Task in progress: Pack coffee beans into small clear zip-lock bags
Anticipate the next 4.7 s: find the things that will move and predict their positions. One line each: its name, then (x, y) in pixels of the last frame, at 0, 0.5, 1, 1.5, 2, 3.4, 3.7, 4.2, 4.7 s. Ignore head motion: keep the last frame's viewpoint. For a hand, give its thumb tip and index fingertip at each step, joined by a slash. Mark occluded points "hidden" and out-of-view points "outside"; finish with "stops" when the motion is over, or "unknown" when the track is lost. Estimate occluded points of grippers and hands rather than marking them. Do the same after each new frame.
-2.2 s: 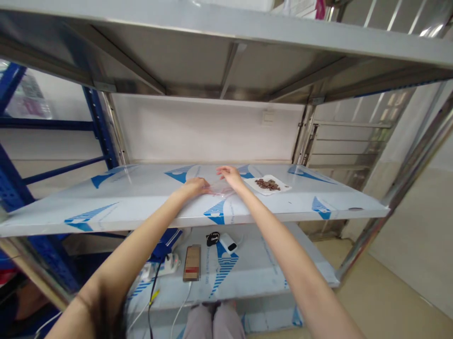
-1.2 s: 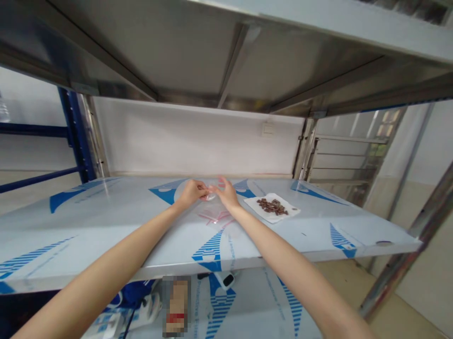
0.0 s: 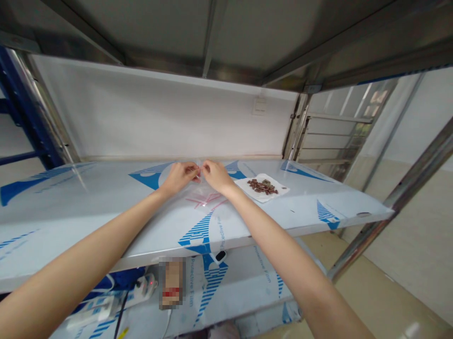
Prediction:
small clear zip-lock bag: (200, 177) (201, 183) (200, 180) (203, 179) (205, 178) (237, 177) stops
left hand: (201, 171)/(199, 176) (197, 175)/(193, 180) (200, 171)/(195, 176) (199, 174)/(202, 163) (208, 184)/(210, 165) (244, 184)/(241, 170) (246, 183)/(243, 169) (245, 185)/(242, 171) (247, 186)/(244, 173)
right hand: (203, 167)/(200, 172) (206, 172)/(205, 176) (198, 167)/(192, 170) (209, 173)/(202, 172) (208, 172)/(202, 174) (258, 189)/(258, 189) (258, 190)/(257, 191) (256, 191)/(254, 190) (256, 169)/(256, 169)

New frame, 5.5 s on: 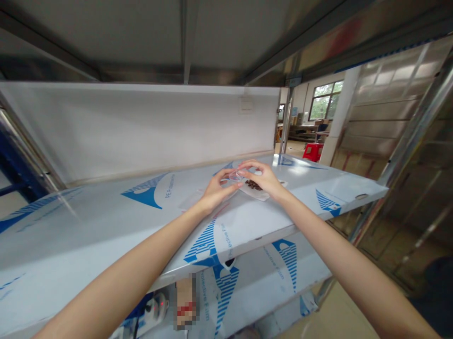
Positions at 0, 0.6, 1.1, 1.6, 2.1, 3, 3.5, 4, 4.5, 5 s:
right hand: (239, 173)/(238, 172) (257, 185)/(258, 187) (250, 170)/(250, 171) (238, 174)/(237, 175) (261, 187)/(258, 186) (257, 180)/(257, 181) (240, 178)/(238, 178) (267, 180)/(265, 181) (267, 188)/(268, 190) (262, 189)/(261, 190)

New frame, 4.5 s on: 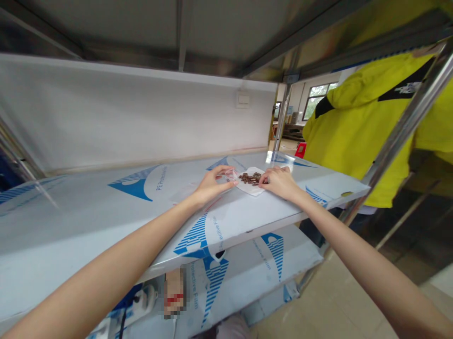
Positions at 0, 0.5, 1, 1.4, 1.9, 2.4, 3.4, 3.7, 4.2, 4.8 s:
right hand: (260, 183)/(260, 186) (255, 184)/(254, 185) (237, 172)/(237, 172) (253, 166)/(252, 167) (266, 183)/(263, 184) (259, 183)/(259, 185) (255, 177)/(254, 178) (256, 181)/(256, 182) (251, 172)/(251, 173) (238, 175)/(237, 175)

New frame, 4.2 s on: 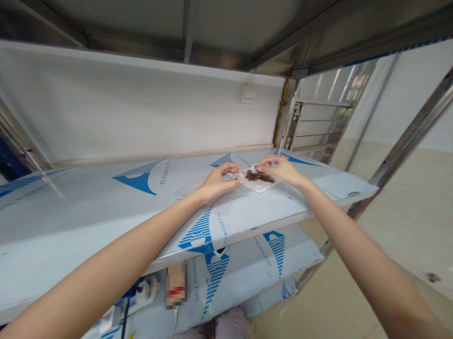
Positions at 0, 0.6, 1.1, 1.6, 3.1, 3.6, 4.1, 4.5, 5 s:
right hand: (256, 168)/(256, 169) (243, 171)/(242, 172) (256, 175)/(256, 176) (254, 178)/(254, 180) (243, 170)/(242, 169) (255, 170)/(256, 171) (255, 173)/(256, 175) (243, 168)/(243, 168) (253, 173)/(250, 173)

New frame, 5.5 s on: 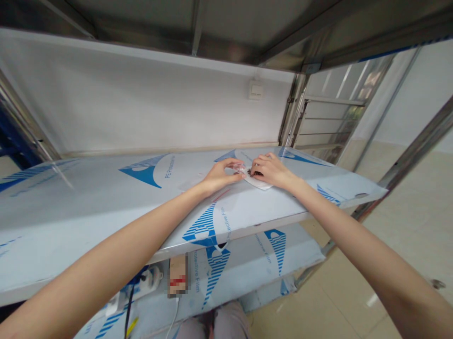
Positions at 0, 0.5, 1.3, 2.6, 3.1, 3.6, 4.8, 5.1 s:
small clear zip-lock bag: (236, 171) (233, 171) (226, 162) (226, 168) (215, 157) (150, 168) (141, 170) (141, 170)
left hand: (247, 176)/(245, 165) (246, 174)/(243, 165) (236, 158)/(226, 142) (225, 153)/(225, 157) (202, 141)/(205, 144) (169, 158)/(162, 166) (192, 165)/(194, 163) (193, 162)/(194, 161)
right hand: (253, 176)/(252, 177) (238, 165)/(239, 165) (229, 152)/(228, 155) (229, 154)/(239, 142) (238, 139)/(229, 136) (232, 150)/(225, 155) (255, 176)/(255, 180) (262, 176)/(258, 174)

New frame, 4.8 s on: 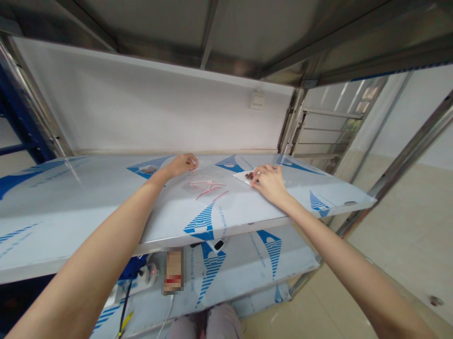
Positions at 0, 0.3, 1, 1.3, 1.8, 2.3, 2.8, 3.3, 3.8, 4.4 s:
small clear zip-lock bag: (194, 171) (196, 169) (207, 171) (211, 169) (221, 159) (224, 163) (219, 170) (222, 173) stops
left hand: (195, 168)/(197, 166) (196, 165)/(197, 164) (200, 165)/(203, 164) (204, 161)/(206, 160) (218, 163)/(221, 168) (222, 167)/(223, 172) (218, 161)/(218, 167) (223, 170)/(221, 171) stops
right hand: (253, 181)/(253, 185) (259, 181)/(255, 179) (258, 187)/(258, 189) (248, 178)/(245, 174) (228, 155)/(227, 157) (229, 158)/(228, 159) (222, 159)/(221, 161) (218, 165)/(218, 170) (217, 165)/(218, 171) (221, 166)/(219, 171)

